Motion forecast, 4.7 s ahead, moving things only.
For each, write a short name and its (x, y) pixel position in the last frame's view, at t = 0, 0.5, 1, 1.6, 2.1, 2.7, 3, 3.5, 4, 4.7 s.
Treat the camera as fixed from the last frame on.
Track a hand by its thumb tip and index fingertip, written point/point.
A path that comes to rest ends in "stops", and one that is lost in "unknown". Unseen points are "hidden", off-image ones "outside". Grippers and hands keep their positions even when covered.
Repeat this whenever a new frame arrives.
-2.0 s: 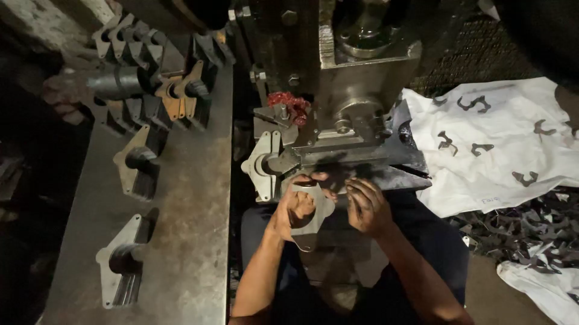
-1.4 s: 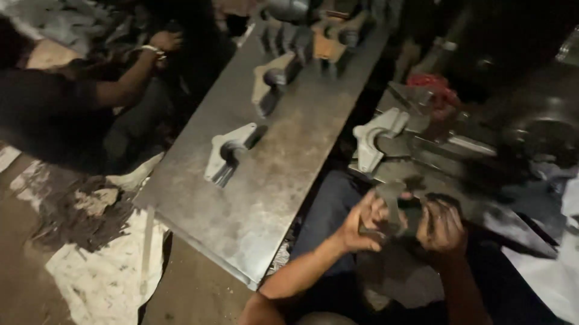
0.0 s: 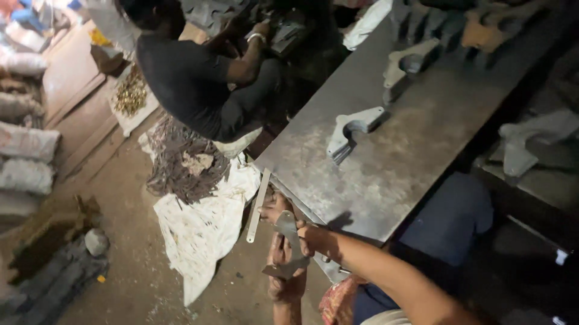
bent metal bracket: (289, 249) (301, 246) (328, 215) (359, 207) (365, 213) (369, 213) (370, 214) (373, 211) stops
long steel ruler: (259, 206) (255, 210) (402, 200) (469, 228) (480, 219) (480, 209) (480, 209) (475, 207) (470, 209) (470, 208)
left hand: (280, 282)/(289, 223) (283, 284)/(291, 231) (305, 232)/(310, 205) (338, 215)/(358, 198) (347, 205)/(375, 203) (350, 198)/(380, 204) (352, 198)/(380, 204) (356, 198)/(386, 208) (357, 196)/(386, 204) (356, 195)/(385, 201)
right hand: (259, 210)/(263, 201) (275, 232)/(273, 230) (401, 217)/(395, 209) (450, 236)/(450, 213) (482, 230)/(448, 211) (468, 220)/(430, 205) (472, 224)/(430, 208) (451, 216)/(416, 204) (434, 223)/(411, 206) (436, 222)/(412, 205)

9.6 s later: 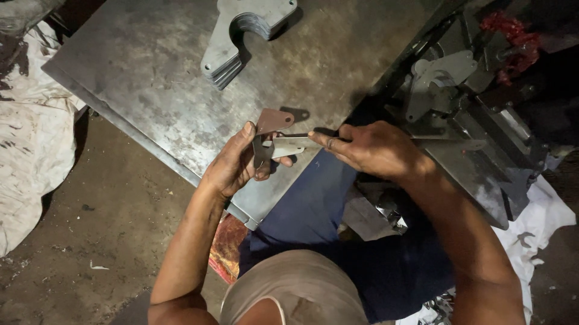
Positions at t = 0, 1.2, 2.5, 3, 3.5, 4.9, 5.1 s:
bent metal bracket: (270, 139) (269, 140) (297, 172) (287, 130) (268, 147) (269, 154) (270, 154)
long steel ruler: (376, 144) (377, 145) (345, 158) (325, 121) (326, 158) (392, 192) (391, 190)
left hand: (245, 119)/(277, 133) (247, 120)/(282, 128) (290, 135)/(305, 162) (280, 157)/(266, 100) (265, 137)/(267, 111) (277, 137)/(285, 120) (275, 141)/(286, 119)
right hand: (336, 154)/(313, 133) (334, 155)/(311, 134) (326, 160)/(328, 142) (307, 137)/(307, 133) (303, 166)/(309, 141) (347, 189)/(332, 167) (348, 188)/(332, 167)

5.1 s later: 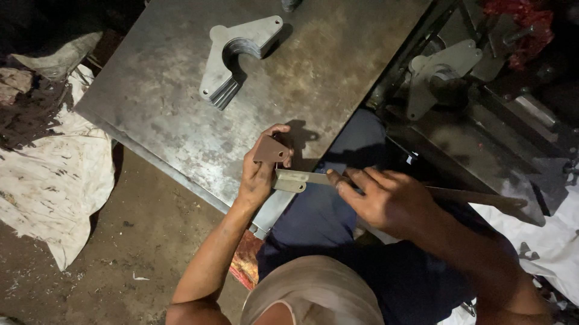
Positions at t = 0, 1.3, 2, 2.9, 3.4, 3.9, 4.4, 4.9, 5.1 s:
long steel ruler: (396, 189) (396, 193) (394, 193) (386, 191) stops
right hand: (353, 191)/(334, 171) (352, 195)/(333, 172) (348, 196)/(335, 172) (343, 194)/(335, 173) stops

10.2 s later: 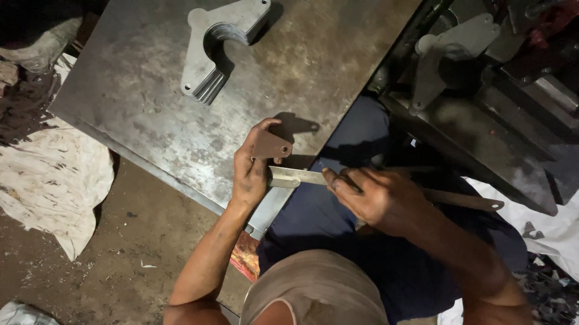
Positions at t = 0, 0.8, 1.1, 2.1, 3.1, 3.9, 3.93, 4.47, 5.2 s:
bent metal bracket: (271, 159) (290, 182) (293, 146) (276, 124) (279, 128) (282, 128) (282, 128) (283, 128) (288, 122)
long steel ruler: (385, 189) (343, 153) (336, 117) (414, 162) (401, 148) (403, 149) (403, 150) (406, 149) (404, 141)
left hand: (272, 143)/(278, 122) (293, 155)/(309, 169) (273, 182)/(280, 129) (259, 134)/(273, 110) (264, 136)/(279, 114) (269, 137)/(280, 113) (269, 137)/(280, 113) (271, 136)/(282, 113) (278, 131)/(291, 114)
right hand: (337, 194)/(328, 169) (325, 160)/(330, 142) (326, 132)/(328, 135) (370, 163)/(356, 141) (362, 150)/(349, 132) (361, 150)/(349, 131) (361, 150)/(350, 131) (362, 149)/(352, 131) (356, 141)/(357, 133)

